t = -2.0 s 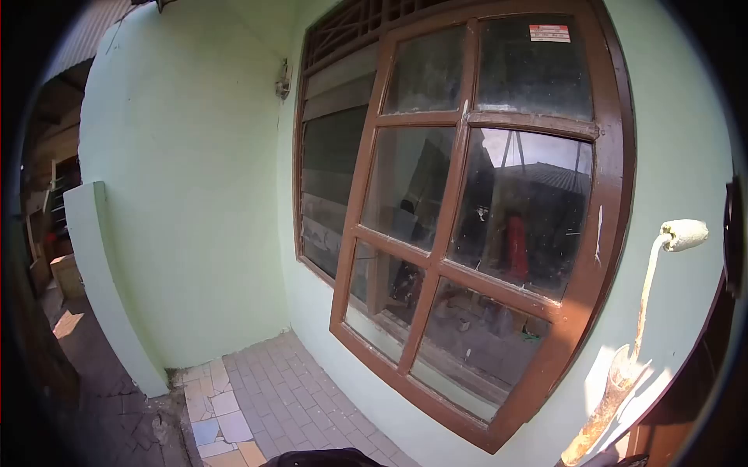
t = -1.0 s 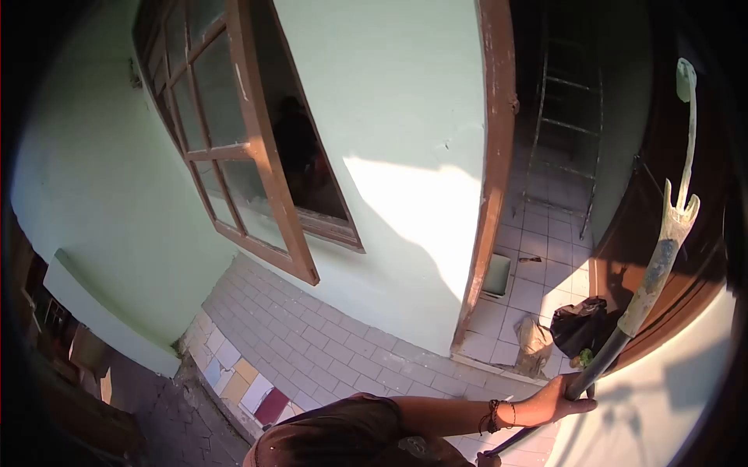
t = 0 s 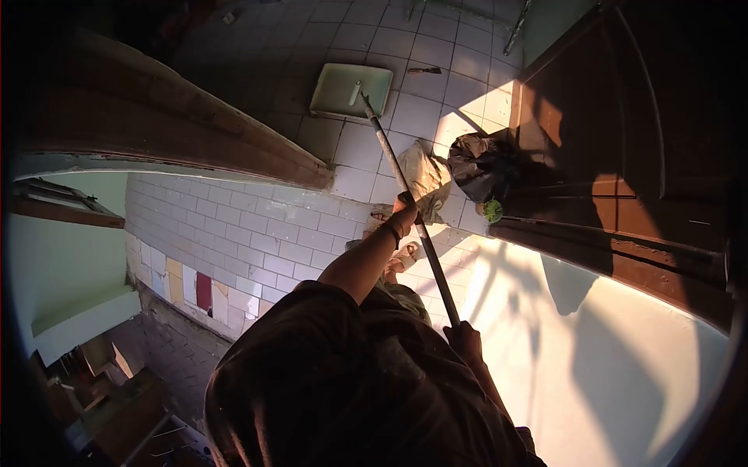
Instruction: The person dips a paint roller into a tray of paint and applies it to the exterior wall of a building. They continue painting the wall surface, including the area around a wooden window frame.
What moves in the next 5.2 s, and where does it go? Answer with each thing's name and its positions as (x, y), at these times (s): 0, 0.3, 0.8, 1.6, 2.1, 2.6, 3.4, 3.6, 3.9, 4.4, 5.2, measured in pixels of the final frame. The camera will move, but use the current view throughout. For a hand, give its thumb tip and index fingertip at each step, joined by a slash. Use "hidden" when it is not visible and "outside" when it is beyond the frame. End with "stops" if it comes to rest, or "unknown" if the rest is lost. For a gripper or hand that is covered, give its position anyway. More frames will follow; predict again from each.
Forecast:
paint roller on long metal pole: (395, 167) (400, 156) (434, 113) (380, 135) (427, 213) (415, 212) (389, 187) (381, 182) (405, 225) (410, 220) (400, 162)
light green paint tray: (351, 92) (351, 92) (374, 77) (372, 85) (382, 124) stops
left hand: (415, 204)/(409, 194) (424, 196)/(421, 191) (464, 160)/(464, 153) (410, 174)/(405, 167) (460, 258)/(454, 253) (429, 255)/(424, 253) (412, 240)/(401, 234) (404, 234)/(394, 229) (427, 274)/(417, 267) (432, 269)/(421, 259) (417, 199)/(411, 199)
right hand: (445, 328)/(456, 333) (447, 300)/(457, 312) (487, 241)/(499, 249) (439, 273)/(451, 282) (482, 364)/(490, 377) (437, 348)/(443, 363) (423, 335)/(423, 351) (415, 337)/(419, 342) (438, 375)/(445, 390) (440, 364)/(443, 381) (415, 283)/(412, 308)

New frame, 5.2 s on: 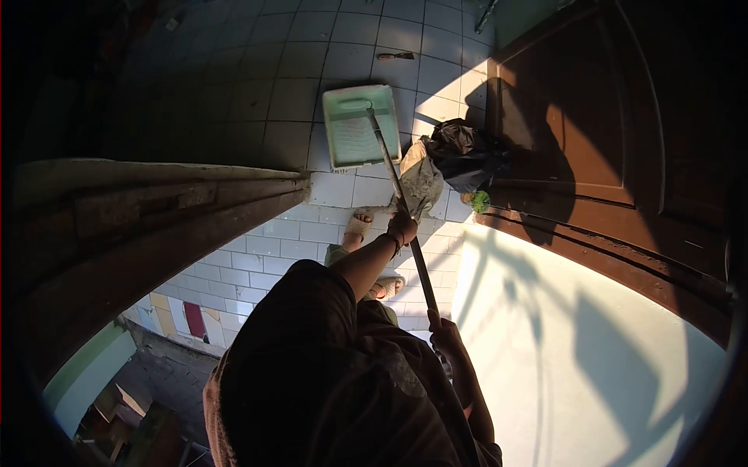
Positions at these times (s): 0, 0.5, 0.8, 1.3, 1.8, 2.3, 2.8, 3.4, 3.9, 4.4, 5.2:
paint roller on long metal pole: (394, 179) (397, 206) (395, 225) (396, 224) (399, 214) (393, 198) (391, 187) (385, 208) (382, 196) (393, 199) (380, 181)
left hand: (415, 215)/(406, 212) (422, 259)/(410, 249) (420, 267)/(407, 261) (416, 281)/(410, 279) (420, 274)/(418, 270) (423, 252)/(418, 258) (413, 248)/(405, 240) (415, 262)/(399, 255) (405, 244)/(392, 236) (414, 250)/(404, 248) (402, 221)/(391, 215)
right hand: (431, 311)/(431, 332) (439, 342)/(440, 356) (442, 310)/(443, 325) (444, 302)/(446, 317) (447, 359)/(451, 370) (449, 353)/(451, 367) (431, 346)/(433, 361) (444, 369)/(446, 381) (430, 354)/(432, 366) (429, 354)/(428, 370) (418, 325)/(418, 335)

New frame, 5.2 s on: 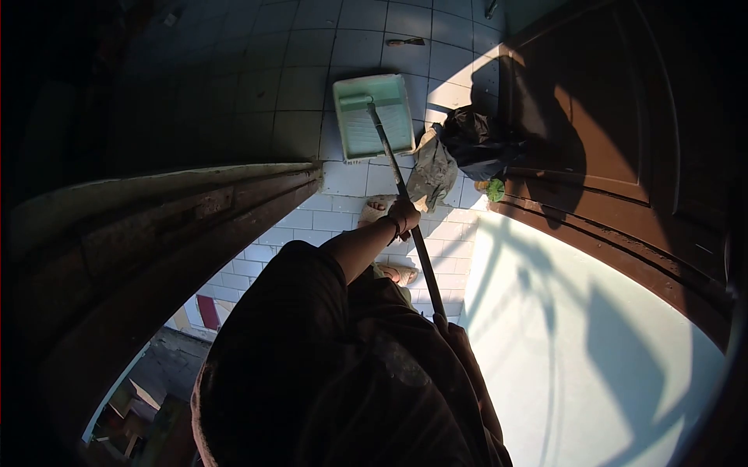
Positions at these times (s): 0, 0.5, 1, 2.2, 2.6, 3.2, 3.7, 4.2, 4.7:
paint roller on long metal pole: (397, 175) (404, 191) (407, 187) (408, 213) (406, 210) (413, 222) (471, 262) (277, 384) (137, 434)
left hand: (420, 214)/(408, 208) (436, 243)/(418, 236) (432, 235)/(416, 233) (425, 258)/(422, 271) (421, 254)/(417, 266) (436, 260)/(429, 269) (475, 325)/(470, 314) unknown
right hand: (439, 319)/(438, 329) (452, 342)/(451, 357) (449, 338)/(443, 353) (453, 288)/(452, 301) (454, 279)/(452, 291) (453, 297)/(453, 306) (451, 370)/(450, 371) unknown

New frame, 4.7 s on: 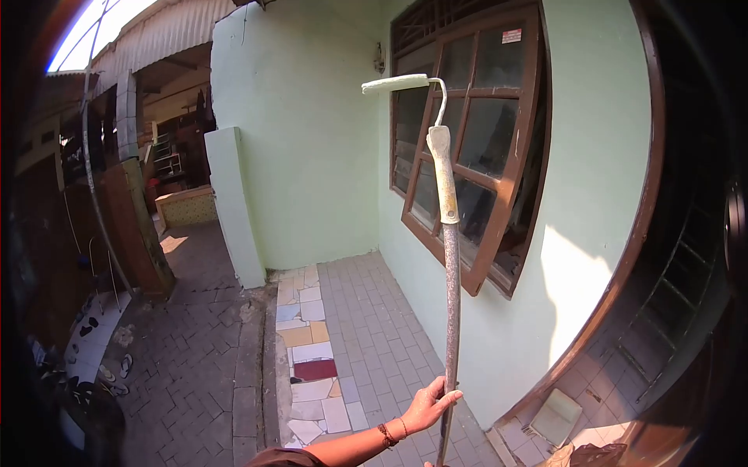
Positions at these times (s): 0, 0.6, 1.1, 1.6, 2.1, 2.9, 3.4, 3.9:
paint roller on long metal pole: (452, 274) (360, 194) (354, 163) (334, 128) (324, 109) (301, 75) (293, 68) (290, 69)
left hand: (447, 390)/(443, 389) (393, 278)/(388, 287) (374, 211)/(370, 218) (346, 172)/(341, 172) (326, 169)/(325, 165) (297, 155)/(295, 154) (296, 147)/(294, 141) unknown
right hand: (417, 457)/(419, 465) (385, 357)/(388, 362) (371, 287)/(375, 294) (342, 207)/(344, 211) (329, 162)/(330, 166) (307, 84)/(308, 85) (297, 74)/(297, 75) (295, 76)/(295, 77)

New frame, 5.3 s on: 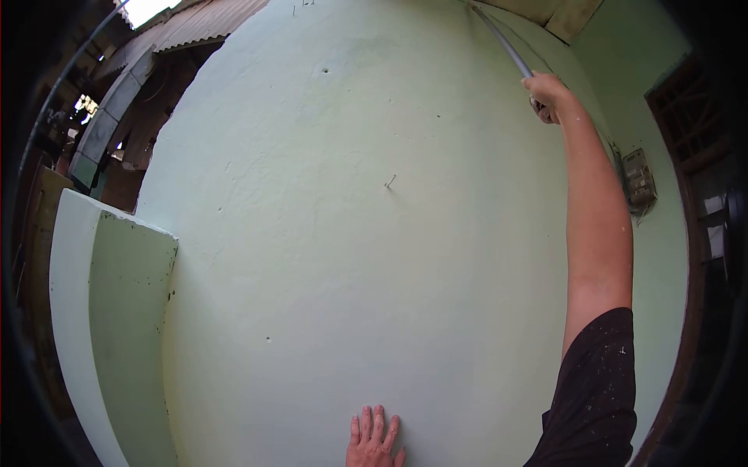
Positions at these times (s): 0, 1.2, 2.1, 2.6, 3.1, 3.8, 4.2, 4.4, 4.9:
paint roller on long metal pole: (503, 40) (522, 82) (534, 69) (522, 46) (527, 104) (537, 97) (555, 100) (559, 103) (487, 7)
left hand: (403, 449)/(397, 416) outside outside outside outside outside outside outside outside
right hand: (527, 84)/(530, 80) (559, 206)/(568, 185) (566, 167)/(571, 148) (547, 113)/(552, 100) (551, 242)/(562, 213) (569, 249)/(579, 218) (582, 299)/(593, 264) (589, 316)/(599, 274) (529, 72)/(531, 55)

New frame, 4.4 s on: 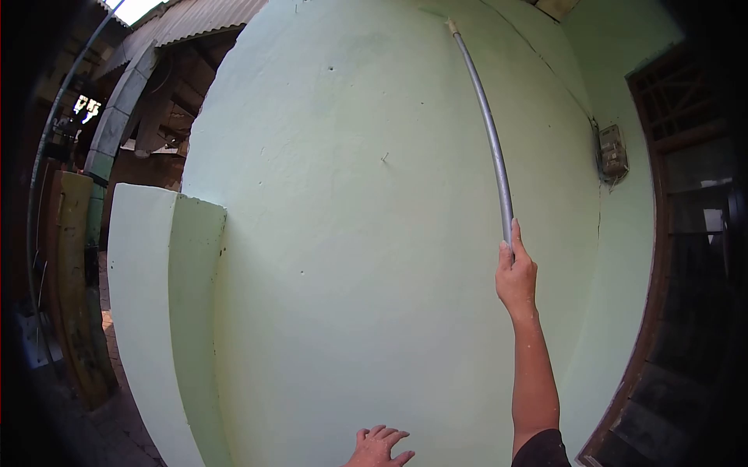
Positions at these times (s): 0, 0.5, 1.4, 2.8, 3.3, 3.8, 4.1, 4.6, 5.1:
paint roller on long metal pole: (486, 111) (447, 36) (428, 19) hidden hidden (446, 308) (486, 121) (417, 22) (376, 27)
left hand: (415, 457)/(409, 434) (354, 435)/(351, 412) (321, 438)/(322, 416) unknown
right hand: (506, 245)/(517, 219) (472, 87)/(480, 69) (464, 68)/(470, 50) unknown

